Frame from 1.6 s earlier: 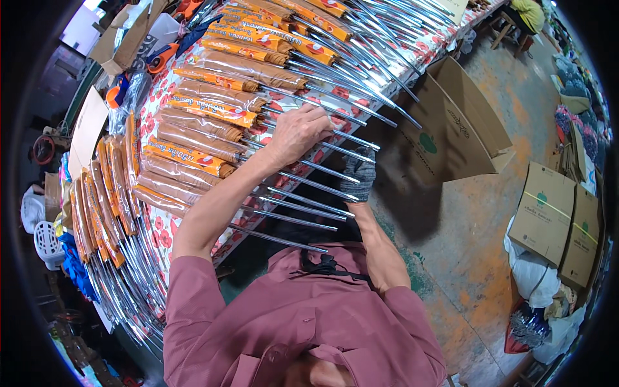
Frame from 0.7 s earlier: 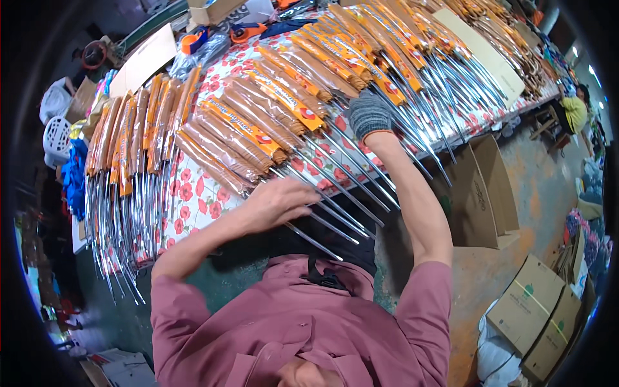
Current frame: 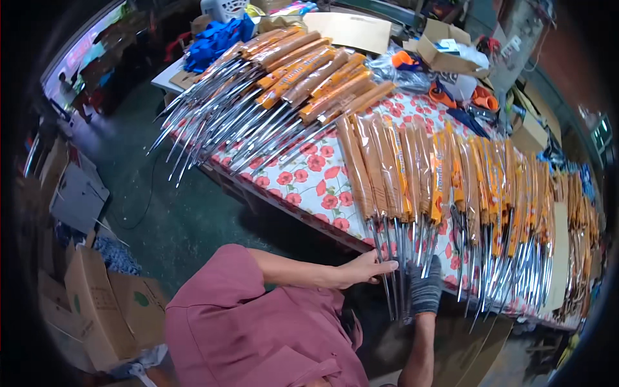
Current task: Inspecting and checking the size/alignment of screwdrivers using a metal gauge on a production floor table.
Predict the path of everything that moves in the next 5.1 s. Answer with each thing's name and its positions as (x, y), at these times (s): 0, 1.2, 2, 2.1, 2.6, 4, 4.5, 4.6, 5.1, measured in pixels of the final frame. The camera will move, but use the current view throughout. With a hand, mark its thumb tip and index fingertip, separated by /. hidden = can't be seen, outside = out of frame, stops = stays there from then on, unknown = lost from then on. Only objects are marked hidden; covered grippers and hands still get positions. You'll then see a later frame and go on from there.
bundle of orange sleeved umbrellas: (399, 211) (389, 199) (353, 136) (329, 106) (254, 45) (272, 68) hidden hidden hidden
left hand: (394, 265)/(392, 260) (392, 251)/(398, 243) (354, 197)/(363, 180) (329, 159)/(337, 147) (244, 65)/(250, 67) (194, 80)/(197, 75) (258, 22)/(259, 14) (319, 40)/(323, 32) (459, 233)/(475, 235)
right hand: (413, 265)/(433, 258) (356, 278)/(374, 252) (310, 243)/(338, 208) (289, 203)/(314, 175) (213, 87)/(232, 71) (282, 128)/(286, 123) (433, 226)/(446, 221) (433, 226)/(445, 222) (410, 250)/(415, 247)

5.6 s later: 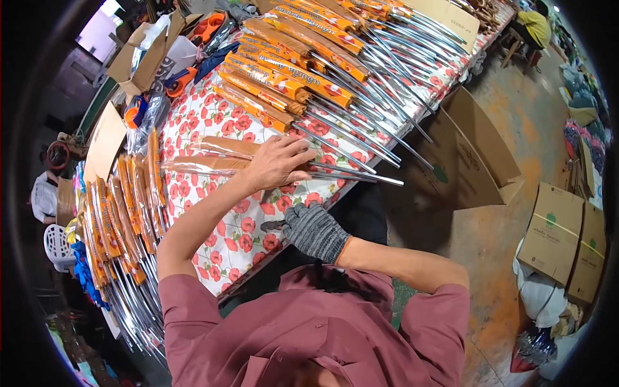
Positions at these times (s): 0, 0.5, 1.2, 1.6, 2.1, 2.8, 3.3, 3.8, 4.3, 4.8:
red-handled pliers: (276, 225) (338, 237) (405, 193) (397, 225) (371, 229) (369, 228) (368, 230) (366, 232) (371, 249) (375, 225)
orange sleeved umbrella: (253, 169) (253, 179) (255, 186) (262, 192) (257, 201) (253, 208) (253, 210) (253, 213) (255, 211) (258, 217)
orange sleeved umbrella: (282, 157) (284, 172) stops
orange sleeved umbrella: (288, 124) (285, 146) (297, 142) stops
left hand: (309, 174)/(320, 150) (322, 170)/(327, 162) (327, 214)/(333, 206) (343, 209)/(342, 202) (340, 215)/(337, 208) (345, 219)/(346, 212) (348, 222)/(347, 216) (345, 224)/(346, 218) (338, 236)/(339, 230) (342, 199)/(346, 192)
right hand: (291, 233)/(291, 225) (335, 243)/(339, 237) (390, 193)/(392, 200) (382, 227)/(387, 223) (357, 227)/(369, 212) (352, 226)/(367, 209) (351, 227)/(364, 210) (351, 228)/(361, 216) (360, 245)/(372, 232) (361, 224)/(373, 212)

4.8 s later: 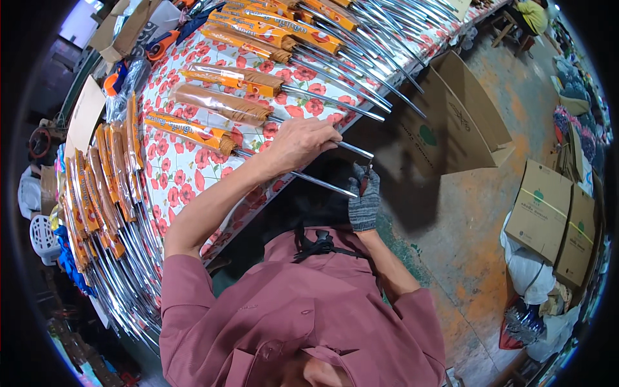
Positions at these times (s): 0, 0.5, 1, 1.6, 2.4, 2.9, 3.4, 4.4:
red-handled pliers: (365, 180) (361, 175) (362, 176) (360, 183) (370, 170) (368, 168) (369, 169) (385, 176)
orange sleeved umbrella: (270, 118) (273, 127) (273, 130) (273, 135) (272, 140) stops
orange sleeved umbrella: (282, 87) (282, 87) (282, 87) (282, 87) (280, 111) (283, 116) stops
orange sleeved umbrella: (290, 59) (290, 59) (290, 59) (290, 59) (290, 59) (290, 59) (290, 59) (292, 74)
right hand: (349, 179)/(362, 166) (349, 171)/(359, 156) (347, 169)/(359, 156) (348, 183)/(356, 169) (354, 169)/(365, 156) (353, 163)/(366, 148) (354, 164)/(367, 149) (371, 172)/(377, 161)

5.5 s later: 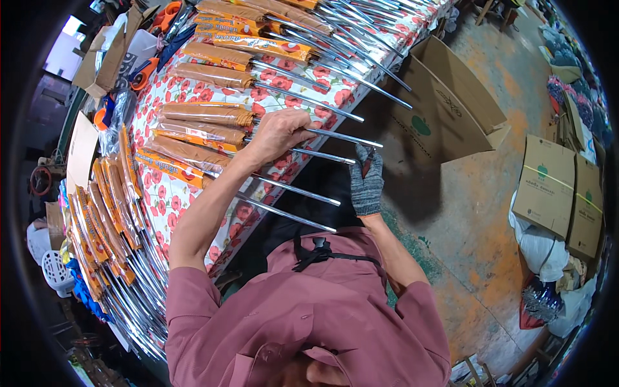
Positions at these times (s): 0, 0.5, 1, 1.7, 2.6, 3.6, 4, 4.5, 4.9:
red-handled pliers: (368, 163) (365, 162) (358, 189) (368, 168) (368, 162) (371, 189) (380, 165) (389, 165) (386, 165)
orange sleeved umbrella: (255, 119) (255, 119) (251, 131) (245, 136) stops
orange sleeved umbrella: (254, 82) (254, 82) (254, 82) (262, 102) (262, 109) (252, 124) stops
orange sleeved umbrella: (251, 62) (251, 62) (251, 62) (251, 62) (251, 62) (251, 62) (267, 76) (300, 99) (300, 103)
left hand: (312, 136)/(306, 127) (312, 137)/(305, 128) (303, 158)/(299, 149) (300, 121)/(310, 112) (308, 127)/(309, 121) (293, 120)/(293, 113) (282, 90)/(295, 80) (330, 119)/(340, 111) (335, 127)/(341, 117)
right hand: (352, 163)/(363, 147) (351, 160)/(358, 144) (347, 185)/(355, 176) (353, 168)/(359, 154) (352, 159)/(365, 144) (354, 184)/(362, 173) (365, 163)/(372, 149) (371, 160)/(381, 145) (369, 159)/(380, 144)

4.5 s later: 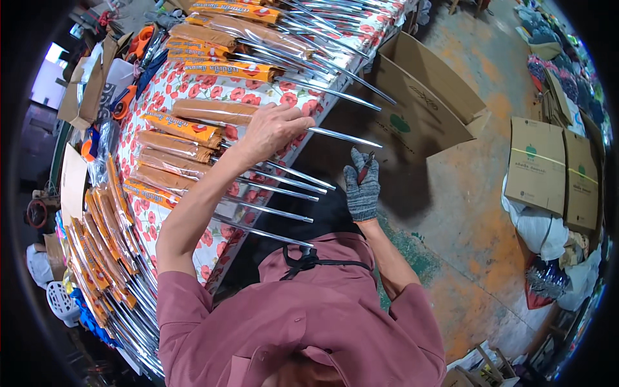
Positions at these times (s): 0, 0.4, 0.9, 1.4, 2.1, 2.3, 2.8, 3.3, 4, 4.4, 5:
red-handled pliers: (366, 169) (363, 169) (364, 170) (360, 169) (412, 94) (430, 86) (389, 140) (382, 169) (363, 164) (361, 161) (358, 166)
orange sleeved umbrella: (266, 117) (267, 121) (266, 122) (262, 124) (239, 136) stops
orange sleeved umbrella: (312, 53) (312, 53) (312, 53) (312, 53) (312, 53) (310, 48) (271, 120) stops
left hand: (300, 131)/(309, 123) (305, 139)/(310, 128) (309, 141)/(312, 130) (299, 141)/(306, 130) (283, 126)/(287, 104) (303, 97)/(312, 68) (323, 145)/(329, 136) (327, 131)/(326, 126) (322, 128)/(320, 122) stops
right hand: (347, 166)/(355, 150) (345, 165)/(355, 149) (346, 164)/(360, 151) (345, 166)/(357, 156) (388, 97)/(384, 92) (402, 95)/(397, 89) (363, 157)/(356, 151) (366, 172)/(374, 156) (347, 165)/(367, 147) (346, 160)/(366, 143) (343, 163)/(348, 154)

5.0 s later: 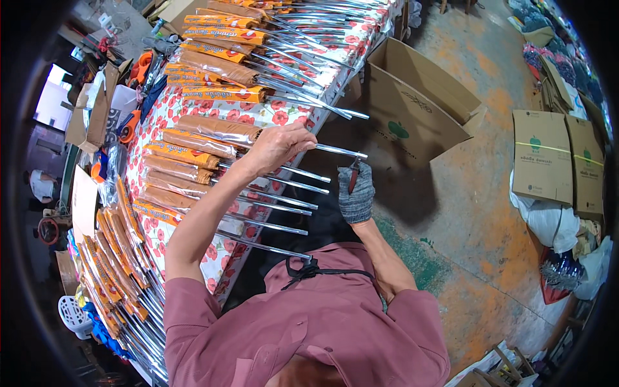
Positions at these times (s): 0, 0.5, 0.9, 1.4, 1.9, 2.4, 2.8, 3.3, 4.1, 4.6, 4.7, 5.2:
red-handled pliers: (354, 176) (370, 179) (371, 171) (367, 168) (366, 169) (365, 172) (364, 173) (364, 176) (383, 170) (364, 161) (361, 160) (362, 156)
orange sleeved umbrella: (257, 79) (258, 81) (263, 94) (252, 123) (251, 127) (251, 134) (248, 138) (249, 138) (242, 158) stops
orange sleeved umbrella: (266, 96) (266, 96) (266, 96) (266, 96) (266, 96) (266, 96) (266, 96) (266, 96) (266, 96) (259, 116) stops
left hand: (310, 144)/(310, 139) (297, 108)/(300, 90) (293, 122)/(311, 110) (297, 137)/(315, 126) (301, 139)/(310, 133) (300, 146)/(309, 138) (300, 148)/(309, 140) (298, 153)/(307, 143) (304, 149)/(304, 134) (322, 130)/(323, 123) (323, 130)/(323, 124) (325, 129)/(328, 122)
right hand: (339, 175)/(344, 165) (353, 179)/(367, 164) (356, 176)/(368, 159) (350, 172)/(363, 155) (350, 169)/(367, 151) (349, 170)/(368, 153) (348, 171)/(368, 152) (344, 174)/(355, 157) (366, 171)/(378, 157) (349, 165)/(357, 149) (348, 164)/(355, 148) (348, 154)/(362, 138)

